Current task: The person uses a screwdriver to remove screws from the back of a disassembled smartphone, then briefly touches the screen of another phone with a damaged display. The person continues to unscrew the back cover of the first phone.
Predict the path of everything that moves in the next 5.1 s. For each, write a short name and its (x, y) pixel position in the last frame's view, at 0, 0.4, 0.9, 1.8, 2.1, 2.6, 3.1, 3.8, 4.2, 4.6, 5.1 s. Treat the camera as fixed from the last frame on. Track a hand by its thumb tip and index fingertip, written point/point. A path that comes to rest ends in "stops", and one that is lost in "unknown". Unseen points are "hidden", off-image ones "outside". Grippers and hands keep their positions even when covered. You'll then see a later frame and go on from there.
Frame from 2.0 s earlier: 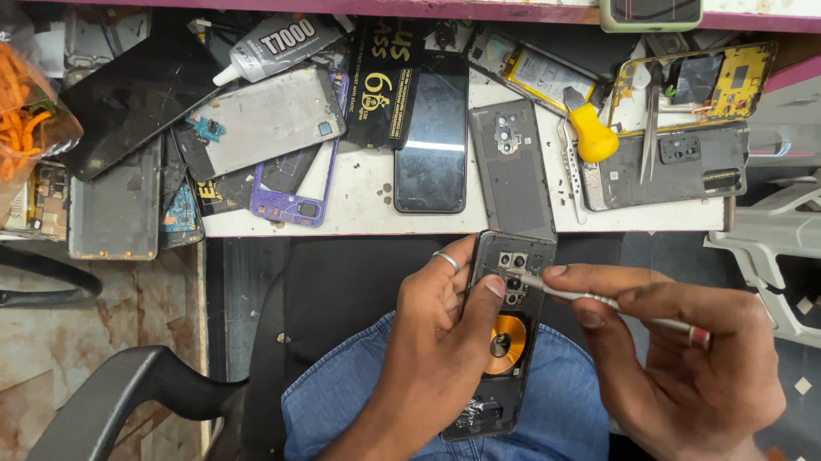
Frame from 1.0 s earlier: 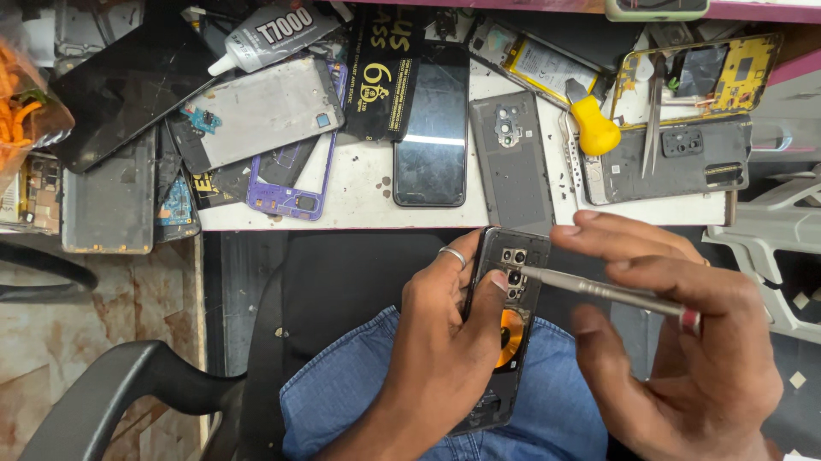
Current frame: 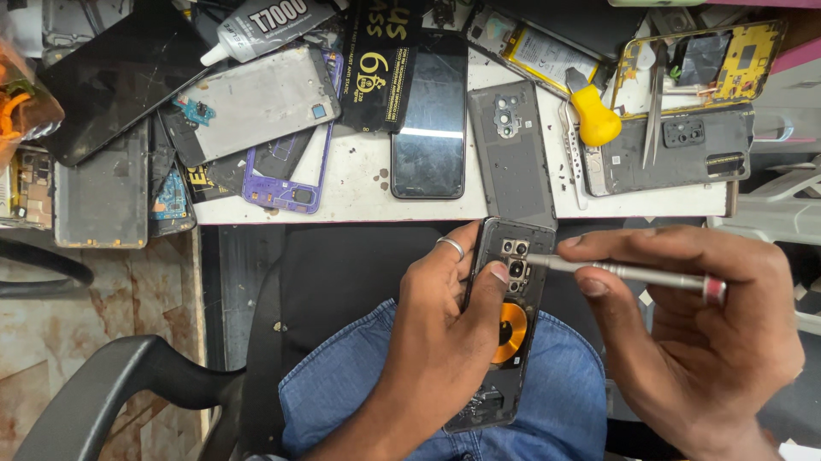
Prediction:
opened smartphone with orange charging coil: (503, 325) (503, 323) (485, 321) (470, 309) (433, 274) (395, 251) stops
silver precision screwdriver with red cap: (621, 271) (635, 276) (590, 170) (614, 186) (616, 236) (580, 277) (573, 277) stops
left hand: (503, 270)/(517, 237) (504, 267)/(516, 230) (483, 264)/(496, 231) (458, 245)/(467, 218) (395, 216)/(408, 190) (349, 194)/(361, 164) stops
right hand: (597, 270)/(657, 236) (614, 269)/(676, 237) (602, 173)/(614, 165) (635, 180)/(647, 169) (651, 217)/(652, 196) (598, 262)/(600, 236) (585, 263)/(585, 236) (586, 269)/(588, 237) (587, 266)/(586, 236) (587, 268)/(585, 237) (584, 262)/(585, 225)

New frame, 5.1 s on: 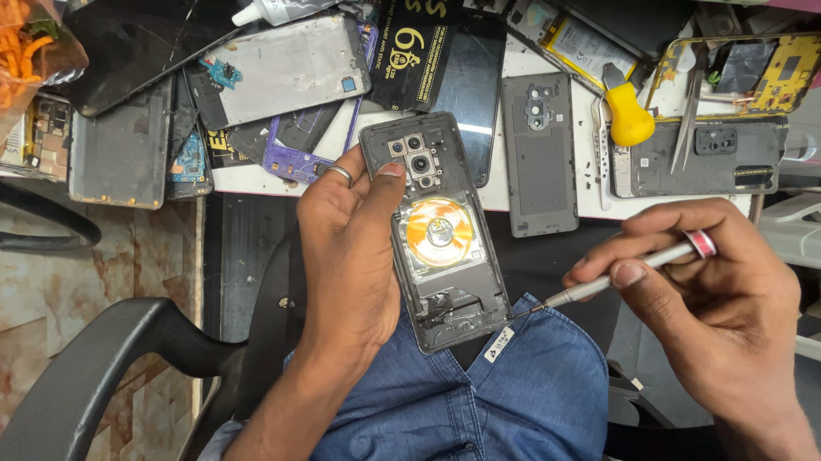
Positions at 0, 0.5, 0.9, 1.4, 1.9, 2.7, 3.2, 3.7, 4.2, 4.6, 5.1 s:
opened smartphone with orange charging coil: (437, 232) (451, 235) (459, 234) (459, 234) (465, 236) (425, 266) (477, 290) (469, 302) stops
silver precision screwdriver with red cap: (611, 278) (598, 276) (584, 282) (596, 284) (596, 282) (527, 356) (538, 361) (606, 324) (717, 200) (640, 176) (667, 166)
left hand: (398, 167)/(412, 137) (416, 168)/(434, 136) (421, 169)/(436, 128) (420, 166)/(437, 130) (428, 171)/(446, 136) (371, 202)/(385, 169) (475, 250)/(458, 144) (386, 217)/(465, 161) (401, 215)/(480, 172) (422, 218)/(477, 193) (431, 214)/(483, 185)
right hand: (628, 263)/(634, 224) (610, 247)/(613, 206) (594, 238)/(583, 215) (598, 235)/(593, 217) (596, 231)/(589, 213) (487, 388)/(468, 337) (504, 373)/(487, 339) (573, 267)/(572, 253) (726, 198)/(760, 204) (656, 189)/(668, 206) (683, 170)/(704, 178)

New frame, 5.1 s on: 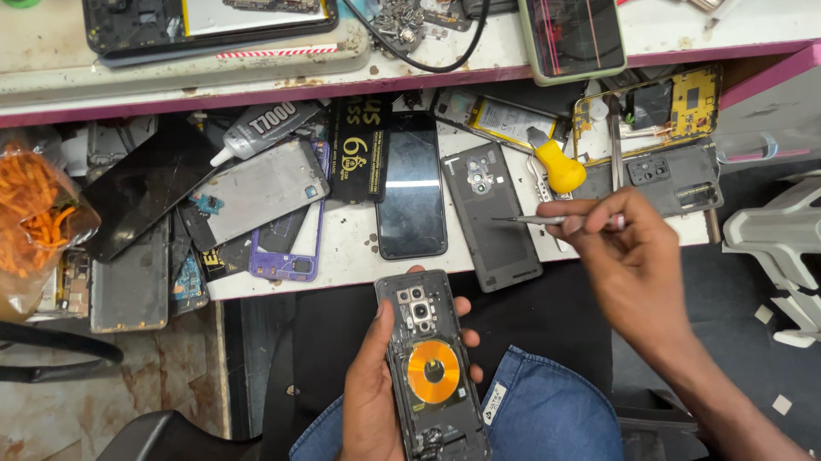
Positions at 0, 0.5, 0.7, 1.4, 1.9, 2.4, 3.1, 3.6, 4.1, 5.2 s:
opened smartphone with orange charging coil: (431, 371) (431, 361) (435, 363) (434, 362) (442, 365) (450, 369) (448, 372) (444, 373) (427, 363) (418, 354)
silver precision screwdriver with red cap: (559, 220) (551, 258) (543, 266) (542, 271) (541, 320) (542, 298) (531, 312) (553, 302) (567, 284) (463, 427)
left hand: (378, 305)/(422, 268) (424, 314)/(444, 278) (437, 322)/(449, 281) (440, 321)/(446, 285) (454, 330)/(451, 292) (464, 334)/(460, 293) (462, 339)/(461, 296) (459, 341)/(457, 299) (435, 330)/(442, 284) (361, 282)/(441, 291)
right hand: (574, 221)/(589, 224) (583, 244)/(588, 242) (573, 252)/(574, 249) (564, 259)/(569, 251) (531, 326)/(544, 300) (524, 326)/(562, 285) (510, 352)/(545, 295) (519, 309)/(567, 277) (583, 268)/(601, 244) (454, 427)/(443, 402)

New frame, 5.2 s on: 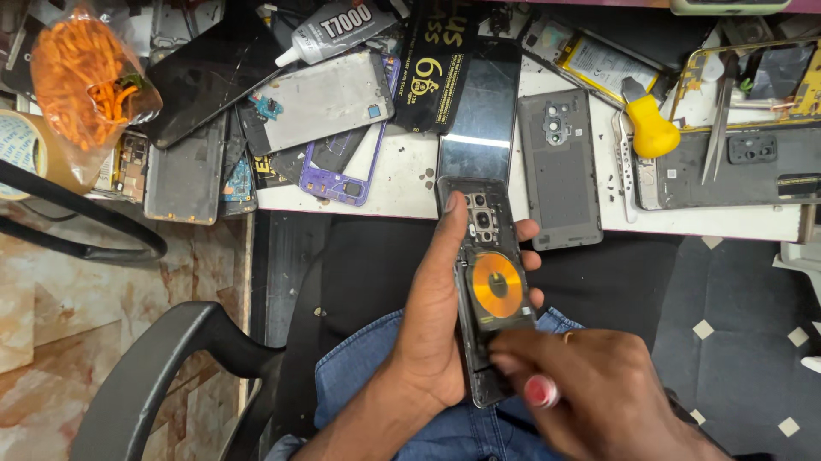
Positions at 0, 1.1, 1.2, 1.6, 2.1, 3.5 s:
opened smartphone with orange charging coil: (490, 289) (458, 274) (445, 265) (454, 264) (466, 263) (557, 135)
silver precision screwdriver with red cap: (523, 371) (597, 427) (637, 351) (666, 224) (692, 224) (647, 220)
left hand: (445, 202)/(526, 231) (362, 183)/(491, 178) (344, 171)/(473, 165) (366, 183)/(472, 179) (398, 182)/(487, 187) (498, 112)/(486, 97)
right hand: (512, 370)/(507, 343) (524, 392)/(556, 386) (562, 307)/(585, 319) (608, 225)/(638, 247) (622, 229)/(627, 218) (580, 217)/(582, 199)

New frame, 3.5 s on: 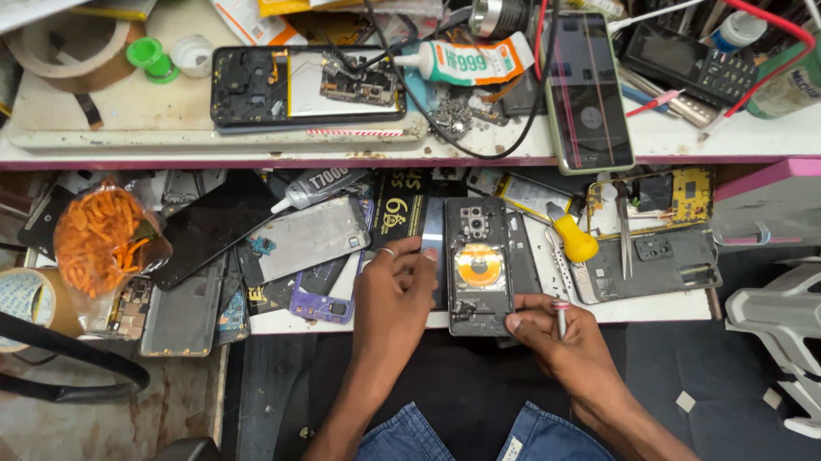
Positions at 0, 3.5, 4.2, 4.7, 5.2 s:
opened smartphone with orange charging coil: (478, 266) (447, 244) stops
silver precision screwdriver with red cap: (562, 321) hidden (547, 260) stops
clear bag of orange snack sticks: (105, 239) (105, 239) (75, 225) (80, 207) (102, 200)
left hand: (431, 255)/(422, 240) (220, 323)/(209, 311) (98, 263)/(81, 234) (106, 241)/(97, 210) (121, 253)/(117, 211)
right hand: (511, 325)/(512, 308) (680, 109)/(678, 70) unknown

